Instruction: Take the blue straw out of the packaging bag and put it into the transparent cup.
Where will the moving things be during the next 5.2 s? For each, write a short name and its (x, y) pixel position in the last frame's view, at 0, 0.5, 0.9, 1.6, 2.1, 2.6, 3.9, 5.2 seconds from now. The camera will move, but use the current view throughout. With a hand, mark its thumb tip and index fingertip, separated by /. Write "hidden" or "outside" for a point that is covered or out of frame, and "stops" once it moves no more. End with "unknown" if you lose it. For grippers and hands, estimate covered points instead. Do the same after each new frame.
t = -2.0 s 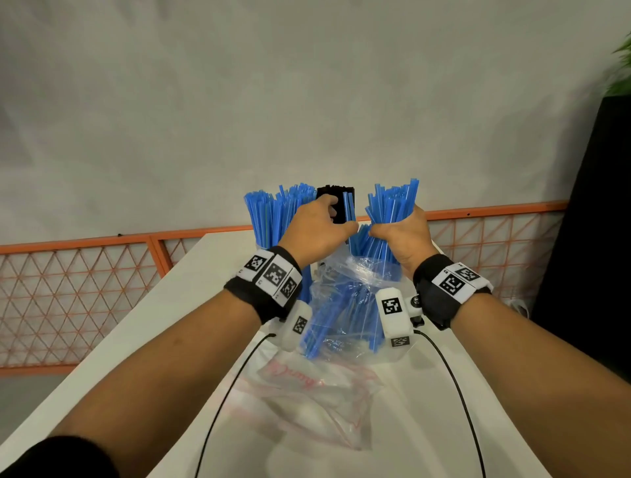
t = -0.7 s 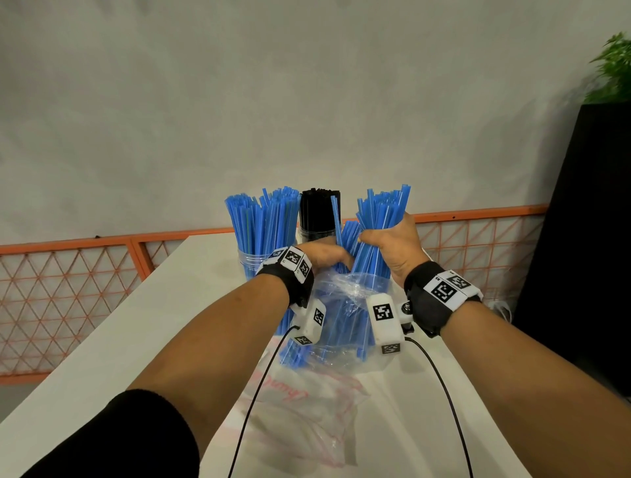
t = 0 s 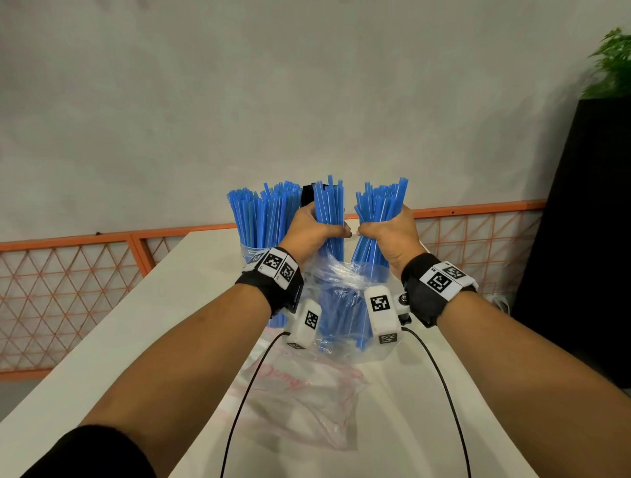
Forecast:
bunch of blue straws: (332, 246) (327, 250) (317, 224) (309, 192) (270, 157) (257, 254) (241, 197) hidden
left hand: (349, 236)/(340, 215) (342, 237)/(338, 226) (330, 202)/(324, 199) (323, 169)/(316, 166) (280, 121)/(273, 120) (277, 218)/(267, 220) (268, 180)/(257, 187) (263, 164)/(273, 152)

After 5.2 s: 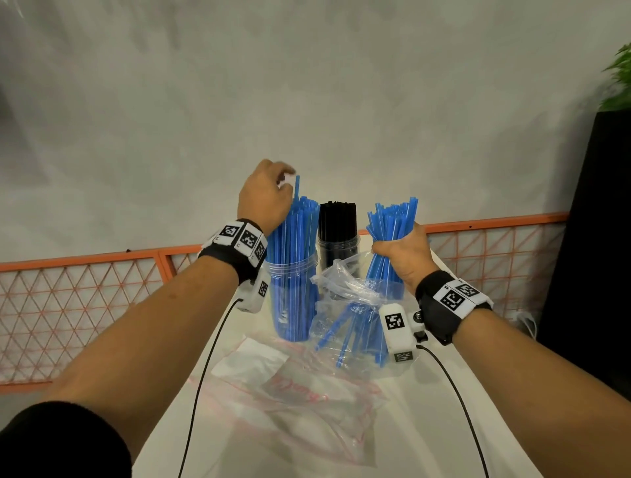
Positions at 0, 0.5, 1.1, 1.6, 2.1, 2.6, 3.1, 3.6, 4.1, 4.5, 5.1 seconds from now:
bunch of blue straws: (385, 271) (384, 273) (368, 274) (365, 275) (361, 272) (355, 269) (359, 272) (370, 278) (373, 281) (378, 276) (380, 276)
clear plastic packaging bag: (355, 317) (353, 317) (362, 328) (369, 331) (372, 329) (368, 323) (369, 326) (371, 331) (365, 332) (363, 330) (355, 325)
left hand: (283, 185)/(292, 174) (342, 207)/(338, 191) (383, 264)/(378, 235) (383, 257)/(370, 235) (379, 255)/(362, 237) (374, 257)/(358, 238) (375, 260)/(360, 238) (383, 234)/(362, 218) (379, 226)/(372, 221) (390, 228)/(382, 220) (340, 268)/(328, 277)
right hand: (368, 244)/(378, 225) (367, 245)/(378, 225) (346, 243)/(359, 222) (386, 217)/(373, 218) (408, 275)/(401, 253) (388, 280)/(367, 248) (367, 277)/(355, 247) (361, 271)/(346, 237) (354, 263)/(358, 227) (361, 255)/(365, 227) (362, 252)/(368, 233)

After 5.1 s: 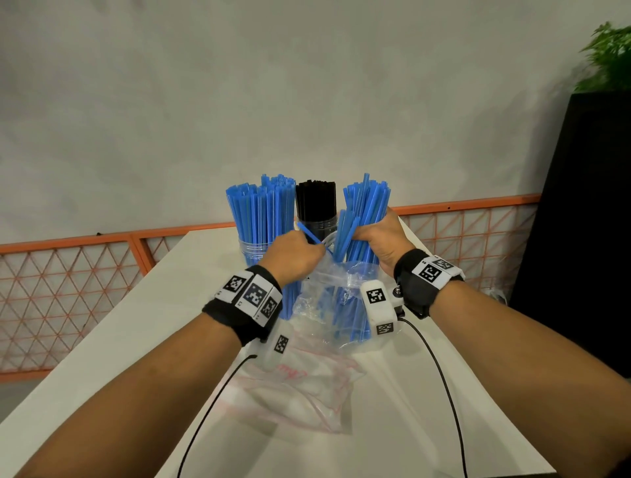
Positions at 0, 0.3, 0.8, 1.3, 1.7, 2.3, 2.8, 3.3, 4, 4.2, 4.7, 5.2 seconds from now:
bunch of blue straws: hidden hidden (336, 254) (335, 251) (334, 253) (311, 214) (235, 193) (257, 271) (214, 184) (217, 144) (250, 203) (255, 213)
left hand: (318, 248)/(306, 256) (351, 265)/(328, 217) (354, 236)/(353, 224) (353, 234)/(350, 215) (348, 238)/(344, 219) (327, 191)/(327, 205) (256, 157)/(250, 175) (275, 247)/(270, 257) (240, 169)/(241, 190) (247, 138)/(243, 152) (270, 184)/(267, 196) (261, 153)/(262, 125)

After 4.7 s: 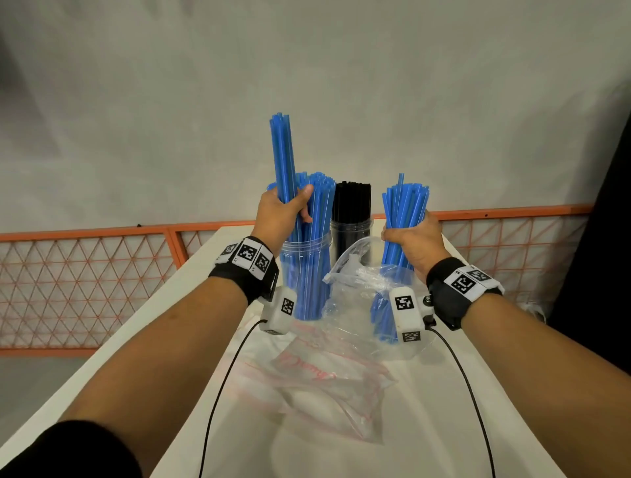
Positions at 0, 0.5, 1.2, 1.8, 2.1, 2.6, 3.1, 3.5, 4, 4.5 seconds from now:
bunch of blue straws: (396, 258) (397, 261) (398, 259) (399, 259) (398, 259) (402, 261) (395, 262) (390, 262) (366, 258) (355, 259)
bunch of blue straws: hidden hidden hidden hidden (376, 252) (362, 248) (343, 209) (279, 206) (281, 271) (233, 138)
clear plastic packaging bag: (365, 298) (366, 299) (366, 296) (372, 308) (373, 309) (370, 305) (365, 306) (361, 300) (348, 299) (343, 297)
left hand: (308, 184)/(305, 196) (301, 153)/(303, 125) (356, 172)/(352, 162) (401, 227)/(392, 208) (396, 221)/(386, 208) (379, 218)/(376, 212) (362, 178)/(360, 178) (295, 177)/(296, 173) (303, 254)/(294, 264) (265, 125)/(254, 144)
right hand: (379, 231)/(391, 214) (381, 231)/(392, 216) (381, 229)/(393, 216) (381, 228)/(387, 212) (381, 230)/(389, 211) (382, 233)/(394, 224) (376, 238)/(386, 226) (369, 235)/(379, 225) (344, 247)/(343, 233) (332, 248)/(330, 228)

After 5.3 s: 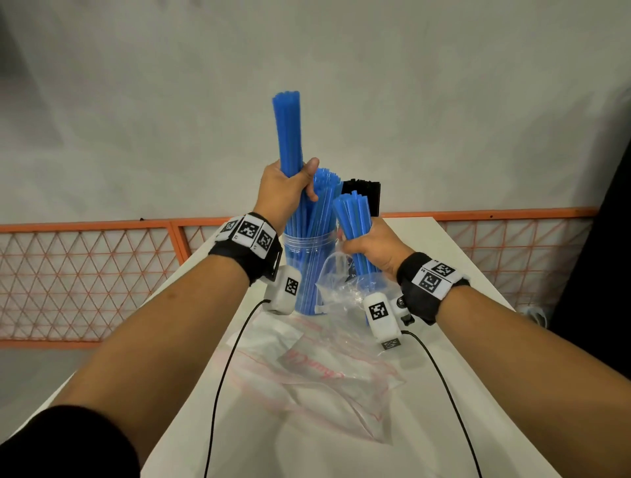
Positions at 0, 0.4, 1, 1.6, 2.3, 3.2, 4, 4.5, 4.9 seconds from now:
bunch of blue straws: (362, 257) (385, 258) (392, 259) (393, 261) (396, 259) (404, 255) (391, 257) (369, 244) (351, 248)
bunch of blue straws: (293, 182) (304, 189) hidden hidden hidden hidden hidden hidden hidden
bunch of blue straws: hidden hidden hidden hidden hidden (361, 257) (354, 234) (284, 235) (282, 268)
clear plastic packaging bag: (349, 292) (357, 289) (361, 290) (360, 292) (372, 307) (376, 306) (363, 311) (343, 300) (331, 304)
left hand: (315, 159)/(309, 176) (320, 149)/(305, 130) (322, 168)/(310, 107) (333, 188)/(337, 173) (403, 226)/(394, 206) (382, 226)/(379, 218) (375, 214)/(372, 229) (308, 206)/(304, 221) (302, 248)/(297, 261)
right hand: (341, 248)/(340, 238) (365, 244)/(368, 233) (374, 244)/(378, 234) (374, 242)/(378, 234) (380, 229)/(376, 223) (388, 232)/(386, 227) (372, 240)/(368, 237) (341, 243)/(343, 244) (327, 245)/(320, 227)

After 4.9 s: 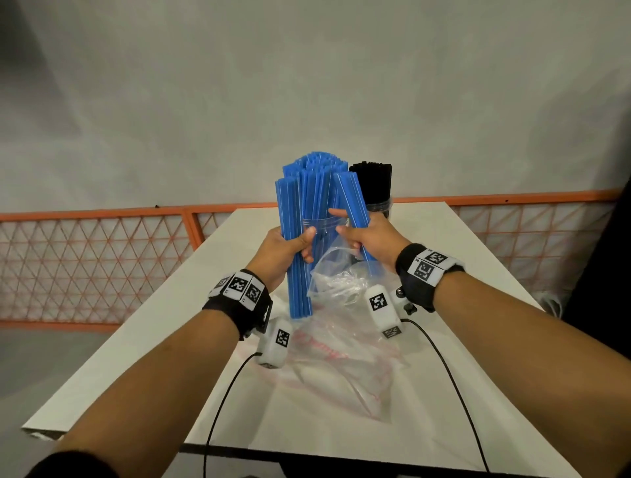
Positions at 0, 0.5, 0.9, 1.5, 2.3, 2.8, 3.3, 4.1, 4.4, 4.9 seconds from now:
bunch of blue straws: (362, 229) (360, 229) (360, 226) (382, 236) (389, 240) (389, 240) (388, 242) (362, 204) (306, 161) (296, 247)
bunch of blue straws: (294, 248) (273, 133) (299, 143) (310, 160) (310, 202) hidden hidden hidden hidden hidden
clear plastic packaging bag: (342, 283) (341, 279) (341, 278) (352, 278) (358, 275) (356, 275) (355, 275) (368, 299) (356, 292) (349, 289)
left hand: (313, 229)/(309, 241) (299, 125)/(298, 140) (322, 135)/(318, 149) (334, 131)/(316, 132) (328, 152)/(317, 146) (355, 155)/(345, 141) (359, 146)/(348, 139) (381, 183)/(387, 195) (330, 117)/(328, 129) (314, 215)/(308, 225)
right hand: (338, 226)/(331, 208) (337, 222)/(330, 216) (337, 221)/(329, 217) (362, 218)/(354, 220) (370, 219)/(373, 225) (369, 220)/(371, 226) (367, 224)/(370, 229) (351, 275)/(350, 261) (349, 276)/(349, 262) (337, 240)/(329, 219)

